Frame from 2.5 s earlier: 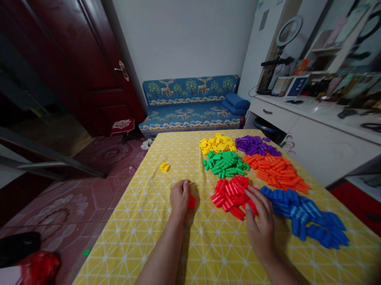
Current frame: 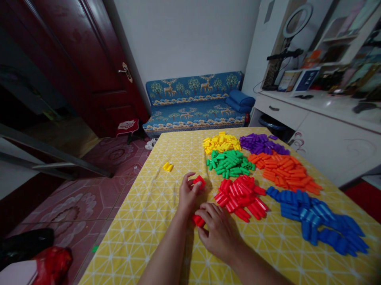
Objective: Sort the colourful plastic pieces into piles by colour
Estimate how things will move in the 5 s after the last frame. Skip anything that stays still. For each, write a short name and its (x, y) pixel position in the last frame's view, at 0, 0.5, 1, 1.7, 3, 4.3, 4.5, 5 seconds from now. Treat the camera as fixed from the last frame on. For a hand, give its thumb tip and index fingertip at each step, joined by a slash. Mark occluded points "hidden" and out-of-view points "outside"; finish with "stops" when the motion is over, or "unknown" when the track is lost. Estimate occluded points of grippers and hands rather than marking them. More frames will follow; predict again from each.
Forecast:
red plastic piece: (199, 183) (214, 189) stops
red plastic piece: (198, 220) (199, 220) (227, 188) hidden hidden hidden hidden hidden
yellow plastic piece: (168, 167) (168, 167) (168, 167) (186, 172) (218, 136) hidden hidden hidden
left hand: (201, 181)/(197, 174) (211, 184)/(209, 179) (205, 182)/(207, 180) (185, 176)/(184, 172) (186, 177)/(188, 174) stops
right hand: (203, 226)/(196, 216) (203, 226)/(197, 217) (227, 195)/(226, 189) (200, 218)/(194, 217) (216, 145)/(215, 136) (197, 218)/(192, 219) stops

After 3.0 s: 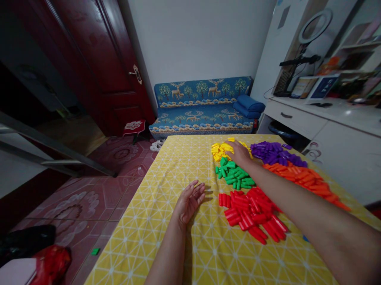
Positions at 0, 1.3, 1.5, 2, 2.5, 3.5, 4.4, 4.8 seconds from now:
right hand: (227, 153)/(226, 143) (207, 234)/(201, 235) stops

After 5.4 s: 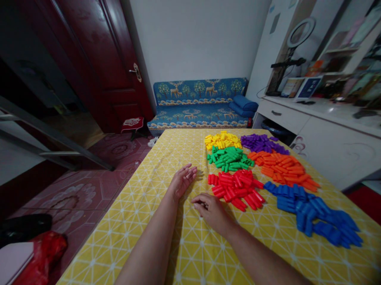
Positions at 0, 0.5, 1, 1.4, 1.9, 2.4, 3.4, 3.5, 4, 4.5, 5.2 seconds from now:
pile of red pieces: (237, 188) (237, 188) (237, 188) (233, 189) (221, 194) (219, 197) (211, 197) (211, 197) (199, 202) (185, 216) (186, 215)
pile of blue pieces: (312, 212) (312, 212) (312, 212) (312, 212) (312, 212) (301, 210) (242, 201) (242, 201) (222, 193) (195, 191) (193, 187)
left hand: (190, 168)/(191, 166) (190, 168)/(191, 165) (192, 169)/(192, 165) (204, 176)/(203, 170) (217, 184)/(217, 173) (214, 180)/(216, 174) (201, 170)/(205, 167) (203, 172)/(207, 169) (194, 168)/(199, 166) (180, 165)/(182, 162) (185, 167)/(186, 164)
right hand: (196, 205)/(191, 204) (196, 205)/(192, 204) (195, 205)/(191, 204) (238, 174)/(238, 170) (221, 184)/(222, 176) (287, 193)/(288, 187) (323, 204)/(316, 198) (306, 206)/(298, 196) (220, 192)/(220, 181) (212, 171)/(208, 169) (233, 183)/(233, 177)

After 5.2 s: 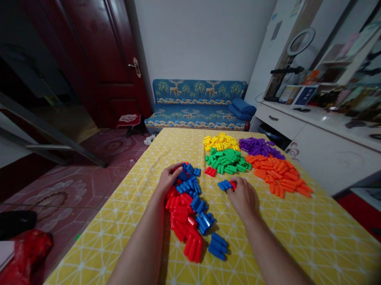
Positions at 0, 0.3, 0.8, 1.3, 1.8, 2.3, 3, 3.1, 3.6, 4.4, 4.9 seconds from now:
pile of red pieces: (182, 217) (182, 217) (182, 217) (166, 204) (170, 207) stops
pile of blue pieces: (192, 191) (192, 191) (192, 191) (182, 170) (178, 169) stops
pile of orange pieces: (278, 173) (278, 173) (278, 173) (278, 173) (278, 173) (277, 174) (253, 187) (233, 188) (191, 188) (198, 186) (198, 186)
pile of green pieces: (227, 161) (227, 161) (227, 161) (227, 161) (227, 161) (227, 161) (227, 161) (227, 161) (227, 161) (227, 161) (218, 160)
left hand: (183, 167)/(184, 165) (182, 166)/(184, 164) (179, 164)/(182, 163) (174, 165)/(176, 162) (160, 161)/(164, 161) (169, 163)/(169, 162) (173, 164)/(173, 163) (176, 165)/(176, 163) (171, 162)/(174, 162) (174, 163)/(175, 162) (175, 163)/(176, 162)
right hand: (231, 186)/(230, 180) (205, 183)/(203, 167) (206, 281)/(208, 216) (172, 201)/(182, 174) (246, 173)/(244, 166) (286, 162)/(281, 161) (256, 181)/(255, 176) (238, 180)/(240, 174) (199, 172)/(197, 165) (258, 161)/(259, 163) (232, 149)/(232, 149)

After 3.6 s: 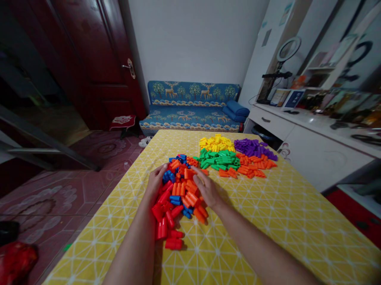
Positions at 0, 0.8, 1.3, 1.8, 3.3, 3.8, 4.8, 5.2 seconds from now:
pile of orange pieces: (189, 190) (196, 188) (196, 188) (196, 188) (196, 188) (196, 188) (186, 192) (190, 194)
pile of green pieces: (218, 160) (218, 160) (215, 161) hidden (197, 173) (190, 167) (183, 160) (187, 160)
orange plastic piece: hidden hidden (262, 161) (262, 161) (262, 161) (262, 161) (262, 161) (250, 164)
right hand: (197, 174)/(194, 167) (253, 162)/(254, 163) (228, 150)/(228, 150) unknown

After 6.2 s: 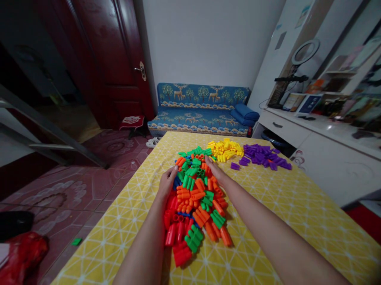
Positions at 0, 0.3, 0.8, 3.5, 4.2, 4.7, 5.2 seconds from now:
pile of orange pieces: (199, 202) (201, 206) (193, 201) stops
pile of purple pieces: (264, 156) (264, 156) (264, 156) (255, 167) (251, 178) (248, 178) (245, 177)
left hand: (178, 167)/(182, 168) (179, 167)/(182, 168) (178, 167)/(182, 166) (255, 197)/(250, 184) stops
right hand: (205, 157)/(204, 156) (220, 220)/(219, 187) (211, 199)/(216, 177) (250, 158)/(247, 159) (243, 145)/(242, 153) unknown

